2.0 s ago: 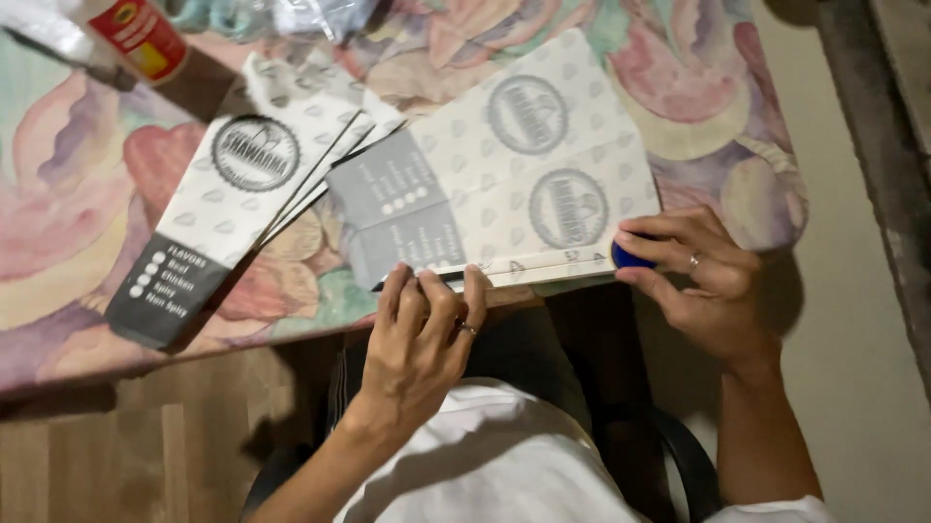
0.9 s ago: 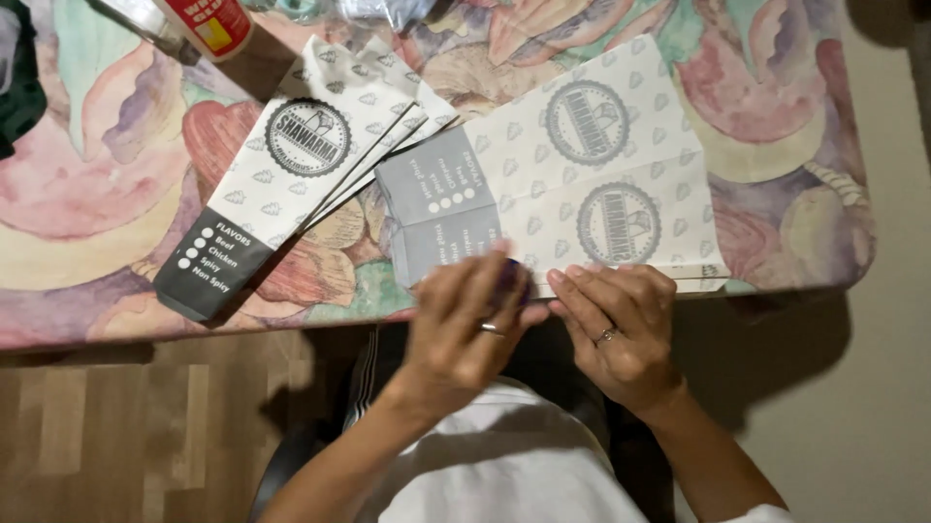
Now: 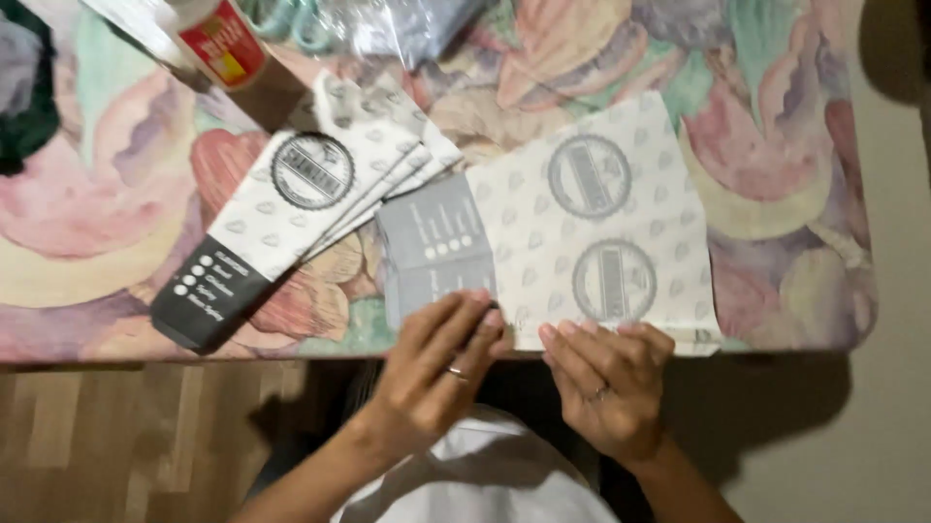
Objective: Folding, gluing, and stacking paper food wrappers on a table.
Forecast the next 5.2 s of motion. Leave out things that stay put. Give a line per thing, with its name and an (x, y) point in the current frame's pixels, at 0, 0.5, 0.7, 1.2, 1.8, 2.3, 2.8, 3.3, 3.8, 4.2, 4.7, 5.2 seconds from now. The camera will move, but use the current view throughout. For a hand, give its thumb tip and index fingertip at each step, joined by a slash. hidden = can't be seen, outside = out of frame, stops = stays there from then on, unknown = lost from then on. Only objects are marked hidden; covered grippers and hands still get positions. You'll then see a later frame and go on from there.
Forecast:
blue plastic bottle cap: (406, 294) (373, 282) (377, 278) (369, 294) (357, 293) stops
white and black shawarma paper wrapper: (553, 247) (555, 259) (561, 262) (560, 260) (565, 264) (559, 258) (552, 260) (558, 254) (553, 250) (553, 249) (556, 253) (552, 259)
left hand: (505, 343)/(495, 324) (375, 300)/(371, 277) (384, 298)/(381, 277) (394, 331)/(408, 312) (468, 361)/(460, 331) (435, 422)/(423, 444) (450, 338)/(450, 335) (425, 306)/(436, 309) (441, 337)/(424, 355) (432, 344)/(431, 363) (441, 335)/(442, 344) (506, 373)/(497, 360)
right hand: (546, 343)/(544, 336) (544, 351)/(548, 334) (545, 354)/(548, 334) (547, 352)/(550, 332) (549, 350)/(550, 344) (543, 344)/(546, 337) (539, 349)/(543, 335) (548, 346)/(551, 337) (548, 331)/(555, 335) (542, 343)/(547, 334) (536, 338)/(557, 342) (549, 323)/(560, 342)

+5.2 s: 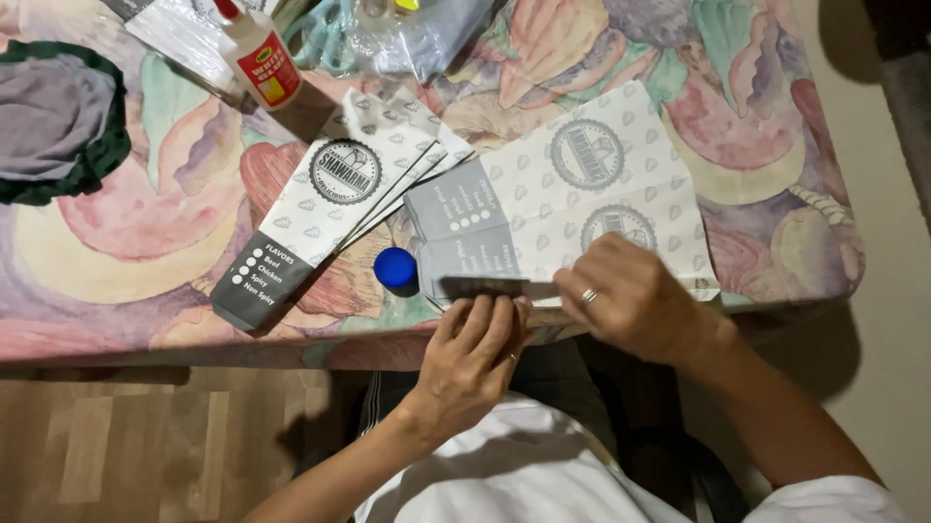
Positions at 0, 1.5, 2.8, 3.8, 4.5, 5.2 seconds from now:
white and black shawarma paper wrapper: (560, 215) (553, 224) (561, 237) (561, 233) (564, 239) (573, 233)
left hand: (529, 320)/(520, 307) (530, 303)/(512, 269) (496, 287)/(475, 287) (475, 279)/(471, 294) (495, 298)/(500, 295) (505, 273)/(508, 269)
right hand: (563, 270)/(573, 286) (554, 130)/(559, 124) (573, 272)/(567, 274) (650, 278)/(646, 278) (662, 288)/(645, 277) (655, 283)/(653, 274)

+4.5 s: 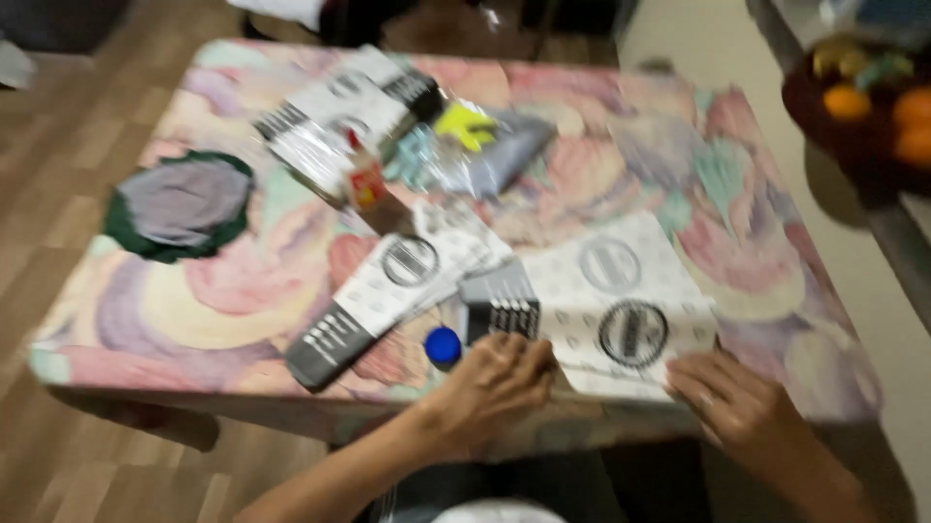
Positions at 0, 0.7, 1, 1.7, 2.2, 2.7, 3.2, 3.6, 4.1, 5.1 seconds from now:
left hand: (530, 384)/(535, 382) (539, 364)/(542, 360) (537, 365)/(540, 359) (553, 379)/(543, 376) (521, 419)/(531, 371) (524, 404)/(524, 358) (514, 376)/(516, 367) (532, 377)/(535, 378) (540, 383)/(546, 388) (600, 421)/(577, 359)
right hand: (683, 390)/(667, 378) (677, 388)/(675, 378) (665, 391)/(666, 381) (663, 395)/(660, 390) (681, 394)/(676, 391) (685, 383)/(681, 385) (698, 385)/(673, 375) (679, 383)/(677, 383) (670, 387)/(669, 380) (634, 419)/(635, 374)

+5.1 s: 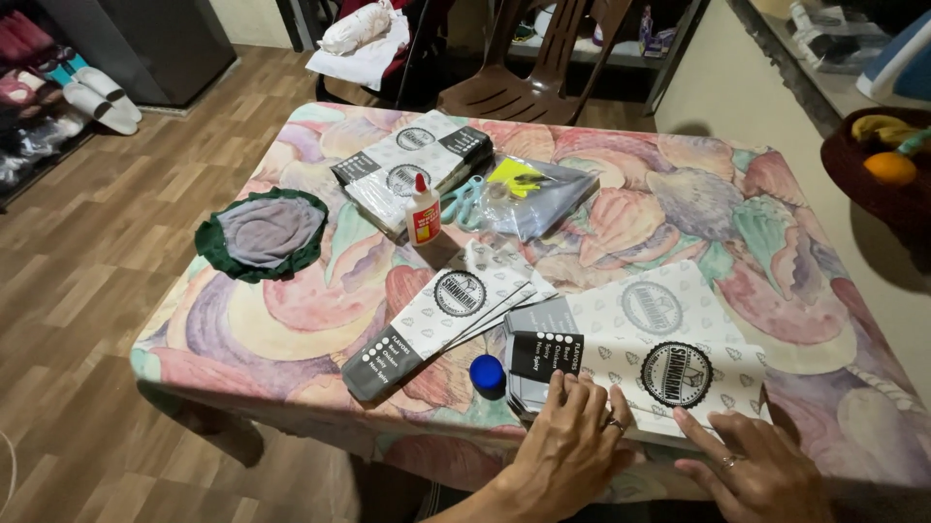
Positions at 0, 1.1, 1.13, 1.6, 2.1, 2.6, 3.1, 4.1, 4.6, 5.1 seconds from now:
blue plastic bottle cap: (486, 372) (486, 372) (486, 372) (486, 372) (486, 372) (486, 372) (486, 372) (486, 372) (486, 372) (555, 325)
left hand: (645, 457)/(621, 394) (620, 430)/(641, 396) (621, 429)/(641, 397) (626, 426)/(643, 396) (619, 437)/(644, 399) (616, 446)/(648, 401) (620, 435)/(644, 398) (614, 429)/(643, 399) (613, 447)/(647, 423) (597, 445)/(625, 423)
right hand: (679, 462)/(680, 414) (685, 451)/(686, 413) (685, 450)/(685, 413) (688, 453)/(688, 412) (691, 451)/(689, 411) (689, 451)/(690, 412) (679, 449)/(684, 415) (693, 450)/(685, 413) (514, 393)/(492, 353) (553, 343)/(537, 322)

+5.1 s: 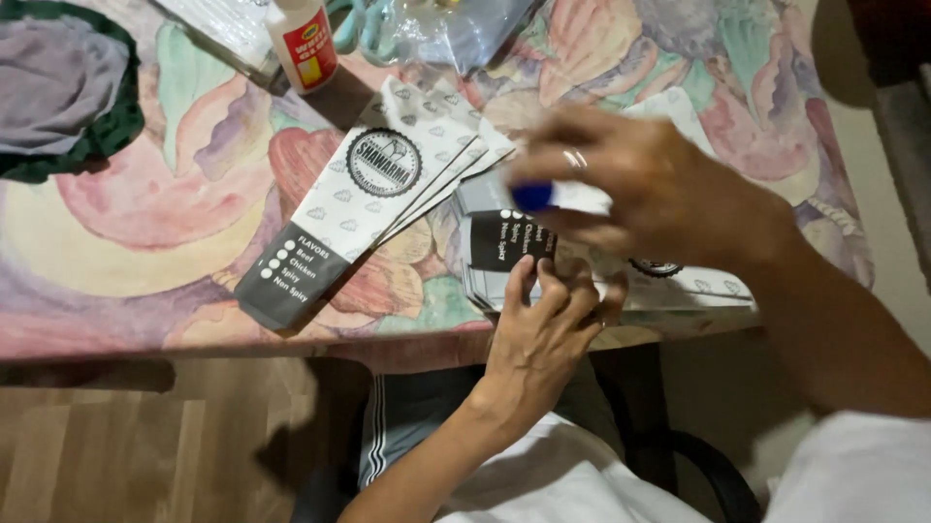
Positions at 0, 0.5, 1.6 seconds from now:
blue plastic bottle cap: (532, 193) (538, 204) (670, 195)
white and black shawarma paper wrapper: (608, 254) (619, 239) (616, 239)
left hand: (571, 318)/(603, 293) (584, 308)/(614, 281) (580, 295)/(633, 268)
right hand: (528, 218)/(507, 192) (548, 237)/(520, 211) (674, 219)/(651, 205)

